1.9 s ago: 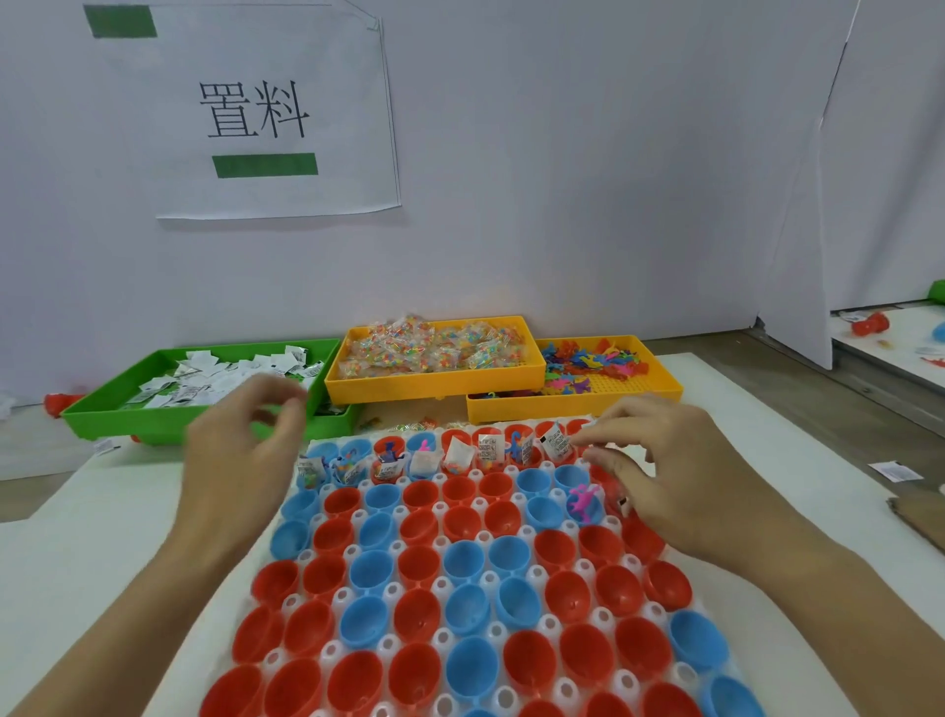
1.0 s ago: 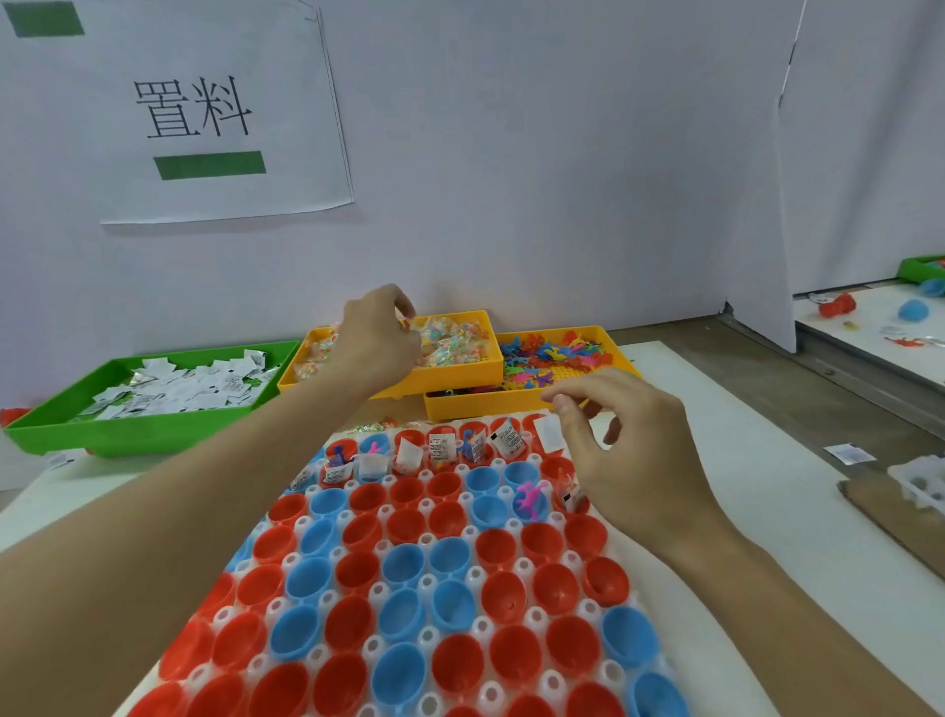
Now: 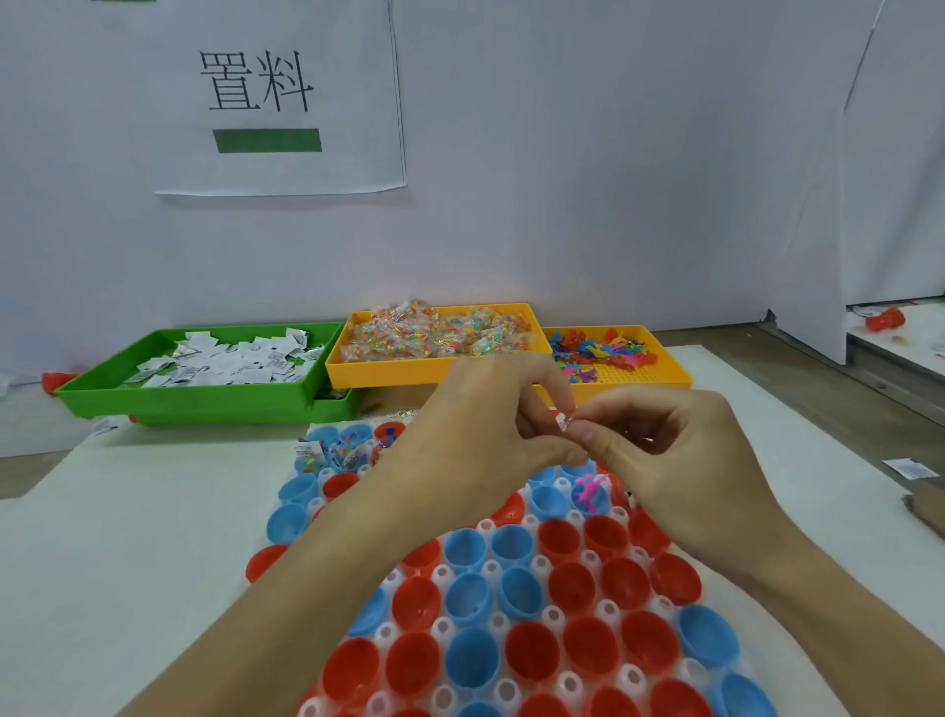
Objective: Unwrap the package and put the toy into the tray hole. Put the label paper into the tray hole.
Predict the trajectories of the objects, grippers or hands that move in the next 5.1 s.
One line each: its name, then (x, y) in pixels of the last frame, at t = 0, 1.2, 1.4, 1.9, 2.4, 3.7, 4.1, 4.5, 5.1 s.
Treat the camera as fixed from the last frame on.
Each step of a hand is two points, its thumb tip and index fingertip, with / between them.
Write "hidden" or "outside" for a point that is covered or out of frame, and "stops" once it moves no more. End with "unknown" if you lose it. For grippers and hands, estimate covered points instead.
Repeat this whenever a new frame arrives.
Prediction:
small clear packet of colorful candy: (563, 423) (586, 494) stops
white folded label paper: hidden hidden hidden hidden hidden (277, 336) (258, 327) (253, 322) (387, 367)
left hand: (582, 451)/(572, 413) (382, 331)/(385, 340) (280, 326)/(292, 326) (303, 374)/(289, 370) (289, 367)/(280, 369) (282, 336)/(271, 332) (265, 326)/(264, 327) (269, 330)/(269, 327) (287, 292)/(285, 293)
right hand: (574, 430)/(561, 421) (577, 481)/(567, 475) (576, 482)/(569, 485) (576, 482)/(568, 481) (583, 473)/(569, 473) (580, 463)/(567, 459) (583, 463)/(570, 458) (584, 462)/(568, 459) (586, 449)/(569, 448)

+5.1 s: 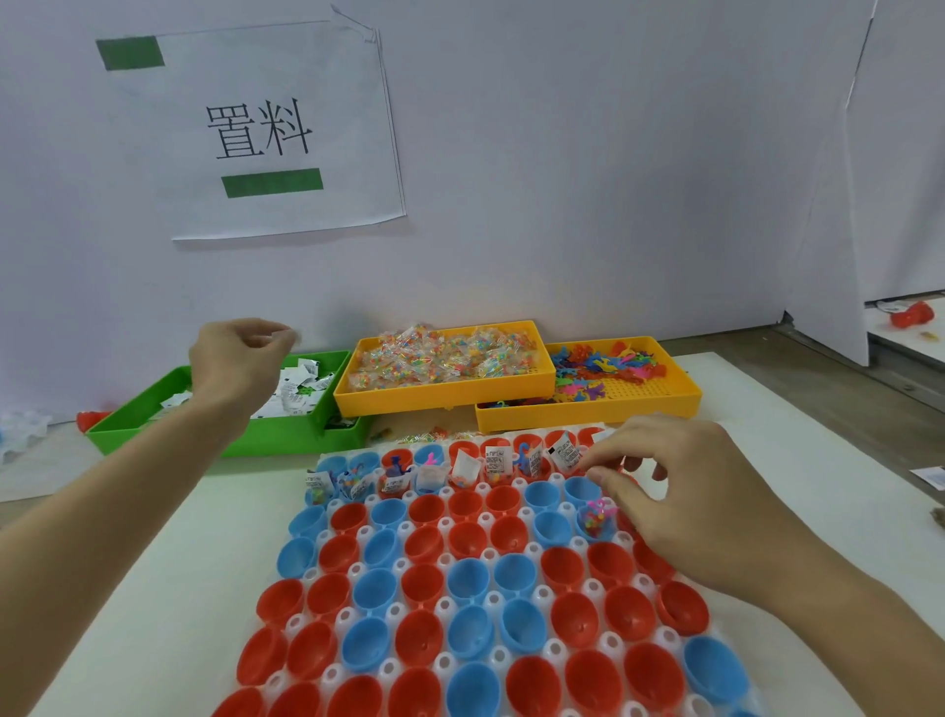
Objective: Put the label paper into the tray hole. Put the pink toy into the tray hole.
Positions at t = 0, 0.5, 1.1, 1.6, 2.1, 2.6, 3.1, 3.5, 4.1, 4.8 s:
white folded label paper: (387, 396) (558, 451) (613, 453) (599, 517) stops
left hand: (294, 328)/(292, 328) (534, 448)/(534, 456) (582, 521)/(589, 499) (563, 546)/(603, 506) (565, 528)/(593, 504) (566, 529)/(603, 503) (568, 527)/(590, 507) (370, 425)/(383, 427) (251, 474)/(277, 467) (252, 473)/(280, 469)
right hand: (586, 473)/(569, 473) (592, 418)/(565, 476) (618, 448)/(619, 447) (599, 503)/(590, 512) (582, 521)/(585, 528) (579, 515)/(588, 520) (634, 449)/(635, 456) (699, 404)/(665, 398) (621, 375)/(628, 365) (621, 348)/(619, 343)

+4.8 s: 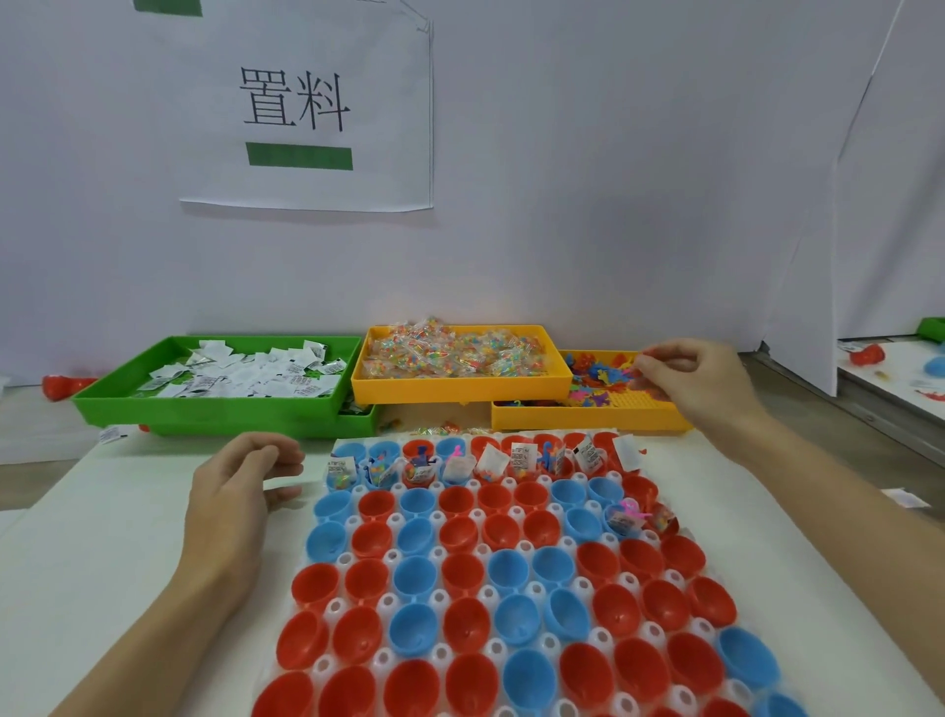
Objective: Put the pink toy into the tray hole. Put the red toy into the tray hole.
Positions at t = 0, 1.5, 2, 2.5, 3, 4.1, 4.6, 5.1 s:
small red plastic toy figure: (638, 374) (578, 511) (582, 512) (585, 516) (585, 516) (576, 467) (525, 474) (519, 475)
left hand: (265, 454)/(298, 452) (272, 451)/(285, 435) (271, 450)/(286, 439) (266, 450)/(287, 438) (277, 448)/(297, 439) (389, 431)/(407, 422) (531, 511)/(527, 475) (506, 496)/(483, 457)
right hand: (639, 359)/(637, 355) (569, 484)/(554, 481) (575, 478)/(560, 475) (594, 459)/(582, 457) (595, 468)/(585, 474) (578, 443)/(576, 451) (560, 458)/(530, 461) (550, 496)/(529, 459)

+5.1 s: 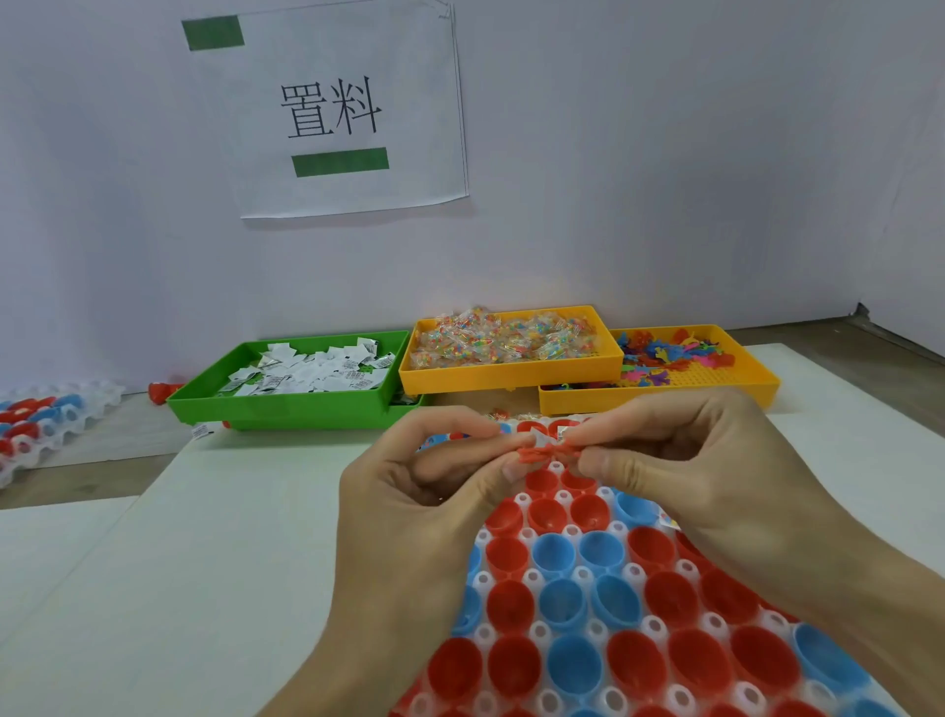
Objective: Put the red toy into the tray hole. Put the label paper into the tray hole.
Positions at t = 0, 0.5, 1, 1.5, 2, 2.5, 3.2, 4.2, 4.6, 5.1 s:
small red plastic toy figure: (546, 454) (542, 456) (532, 463) (545, 471) (549, 463) (554, 462) (791, 432) (798, 425) stops
small red plastic toy figure: hidden hidden hidden hidden hidden hidden hidden hidden (690, 338) (637, 424)
left hand: (534, 475)/(511, 436) (569, 468)/(537, 420) (532, 477)/(536, 438) (547, 493)/(552, 448) (562, 474)/(544, 437) (538, 486)/(534, 441) (427, 436)/(456, 427) (304, 454)/(328, 441) stops
right hand: (579, 475)/(556, 437) (580, 478)/(561, 441) (551, 479)/(534, 425) (551, 465)/(556, 502) (570, 470)/(550, 473) (579, 475)/(565, 446) (820, 426)/(809, 416) (677, 365)/(677, 359) (678, 332)/(688, 336) (631, 402)/(626, 402)

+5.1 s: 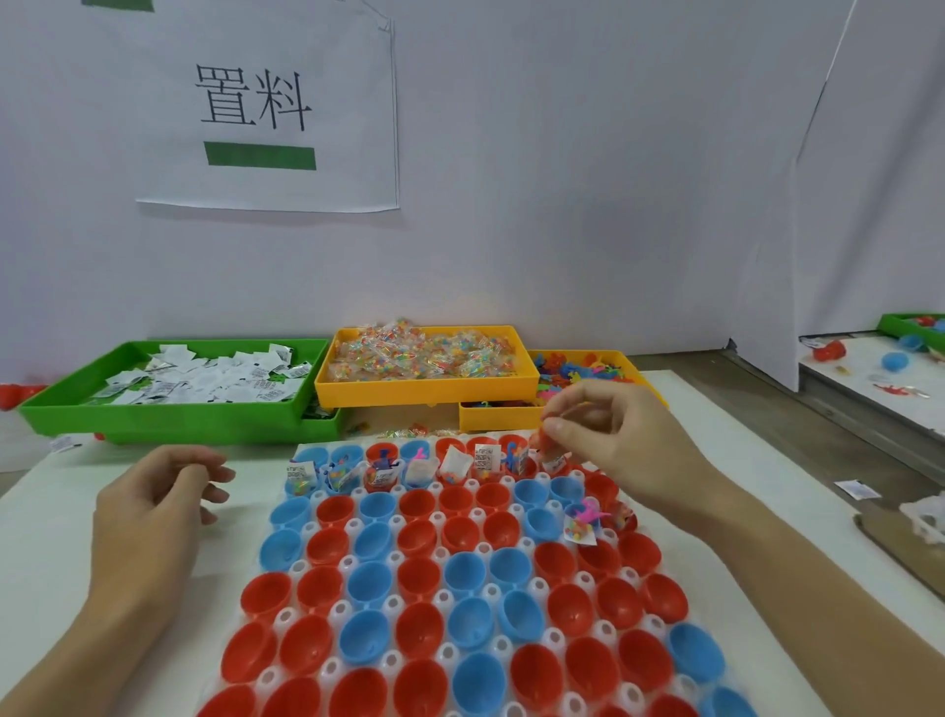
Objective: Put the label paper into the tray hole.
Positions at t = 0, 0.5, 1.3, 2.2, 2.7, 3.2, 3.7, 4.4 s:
small red plastic toy figure: (548, 444) (547, 494) (550, 515) stops
right hand: (544, 423)/(539, 423) (542, 478)/(537, 481) (573, 463)/(562, 464) (569, 503)/(570, 522) (562, 499)/(555, 498) (561, 503)/(554, 504) (578, 488)/(564, 498) (572, 501)/(585, 515)

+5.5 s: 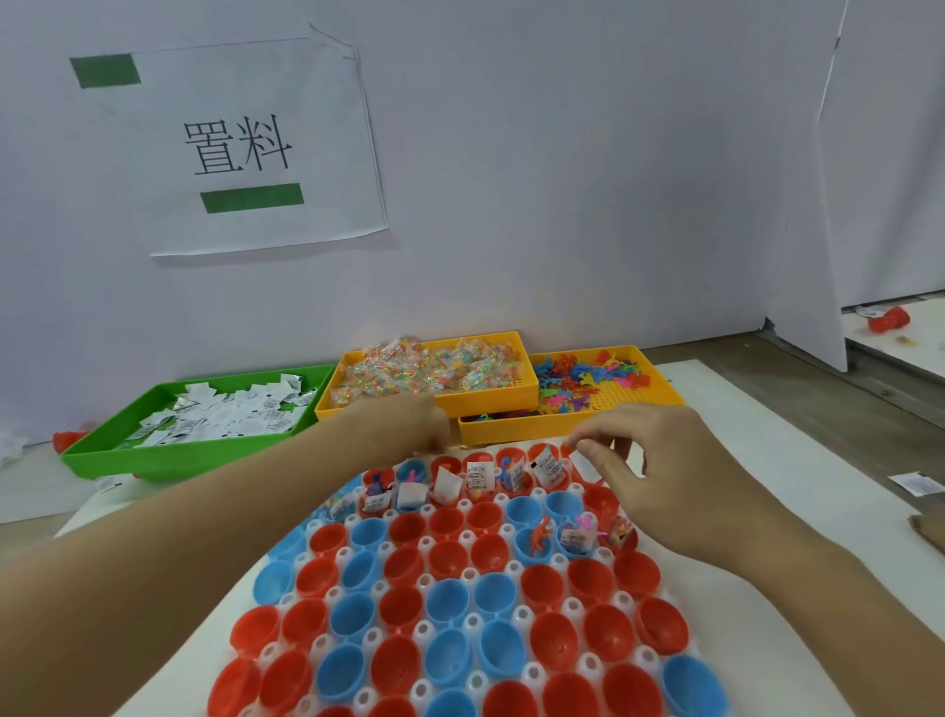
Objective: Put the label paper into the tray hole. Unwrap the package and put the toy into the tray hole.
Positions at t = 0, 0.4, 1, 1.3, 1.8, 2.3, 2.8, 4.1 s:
small clear packet of colorful candy: hidden (419, 444) (505, 439) (518, 451) (529, 453) (519, 451) (529, 468) (528, 544)
left hand: (421, 437)/(426, 448) (418, 423)/(435, 429) (497, 432)/(494, 433) (517, 432)/(519, 439) (526, 451)/(524, 451) (521, 459)/(520, 446) (531, 482)/(520, 465) (230, 404)/(242, 410)
right hand: (578, 441)/(562, 448) (579, 436)/(563, 443) (518, 461)/(508, 426) (526, 447)/(522, 439) (527, 455)/(516, 436) (531, 447)/(512, 436) (536, 467)/(523, 458) (516, 529)/(501, 530)

